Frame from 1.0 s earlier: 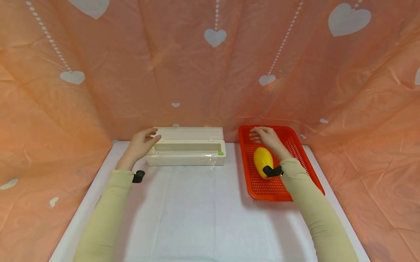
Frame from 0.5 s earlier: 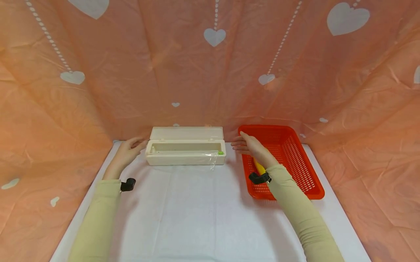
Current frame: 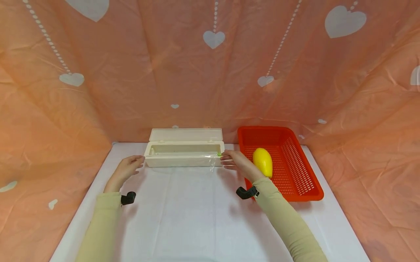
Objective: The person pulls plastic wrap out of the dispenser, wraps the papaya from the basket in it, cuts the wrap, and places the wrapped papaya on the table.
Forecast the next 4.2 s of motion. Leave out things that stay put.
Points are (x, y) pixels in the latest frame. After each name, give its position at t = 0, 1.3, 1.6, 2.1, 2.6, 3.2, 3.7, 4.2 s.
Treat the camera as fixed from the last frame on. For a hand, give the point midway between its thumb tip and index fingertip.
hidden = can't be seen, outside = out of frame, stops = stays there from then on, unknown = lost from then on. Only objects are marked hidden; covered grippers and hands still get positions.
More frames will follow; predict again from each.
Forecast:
clear plastic wrap: (184, 157) (184, 157) (184, 159) (185, 160) (185, 157) (184, 149) (183, 143) (183, 142)
left hand: (141, 157) (149, 163) (153, 163) (152, 162) (148, 155) (147, 141) (144, 135) (145, 133)
right hand: (221, 154) (212, 163) (210, 162) (211, 161) (212, 155) (214, 142) (214, 135) (214, 134)

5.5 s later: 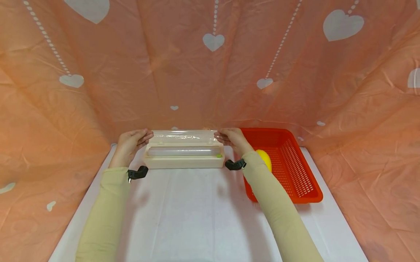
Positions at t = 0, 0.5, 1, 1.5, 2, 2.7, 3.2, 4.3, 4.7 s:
left hand: (145, 130) (145, 128) (145, 126) (144, 123) (144, 121) (142, 119) (143, 118) (142, 120) (138, 116)
right hand: (215, 130) (216, 129) (216, 126) (217, 124) stops

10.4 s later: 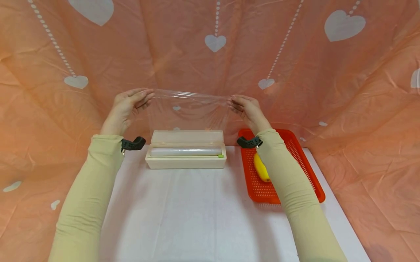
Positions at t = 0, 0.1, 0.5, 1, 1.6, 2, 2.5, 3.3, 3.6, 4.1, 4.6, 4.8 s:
clear plastic wrap: (188, 121) (188, 121) (188, 122) (188, 122) (187, 126) (186, 126) (186, 126) (186, 127) (186, 129) (183, 132) (181, 134) (180, 140)
left hand: (145, 89) (145, 89) (146, 91) (144, 92) (142, 96) (139, 95) (139, 96) (140, 98) (137, 102) (129, 109) (127, 113) (125, 123)
right hand: (229, 96) (229, 96) (229, 96) (228, 97) (224, 100) (223, 99) (223, 98) (224, 98) (224, 101) (219, 108) (218, 112) (218, 121)

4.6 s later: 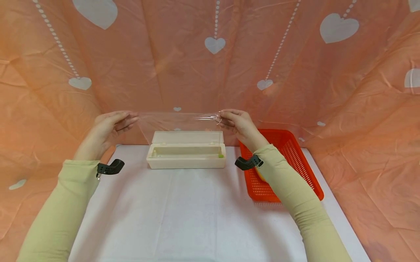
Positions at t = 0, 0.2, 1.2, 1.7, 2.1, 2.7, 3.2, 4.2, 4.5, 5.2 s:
clear plastic wrap: (182, 133) (181, 139) (184, 187) (187, 195) (187, 197) (186, 198) stops
left hand: (130, 113) (127, 122) (146, 207) (149, 223) (146, 227) (145, 231) (142, 236) (143, 232) stops
right hand: (218, 112) (217, 121) (216, 203) (220, 219) (222, 205) (216, 193) (217, 195) (221, 161) (240, 148) (275, 142)

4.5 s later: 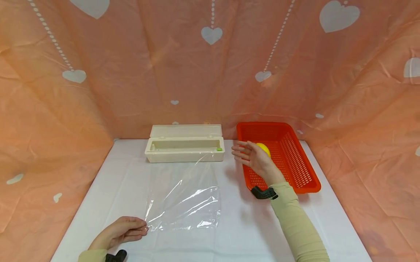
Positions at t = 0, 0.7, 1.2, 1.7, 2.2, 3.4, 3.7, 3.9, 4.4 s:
yellow papaya: (263, 151) (263, 151) (263, 151) (263, 151) (260, 158) (249, 139) (239, 139) (231, 142) (206, 162)
right hand: (239, 142) (273, 136) (273, 141) (265, 145) (261, 151) (250, 132) (239, 132) (230, 134) (204, 154)

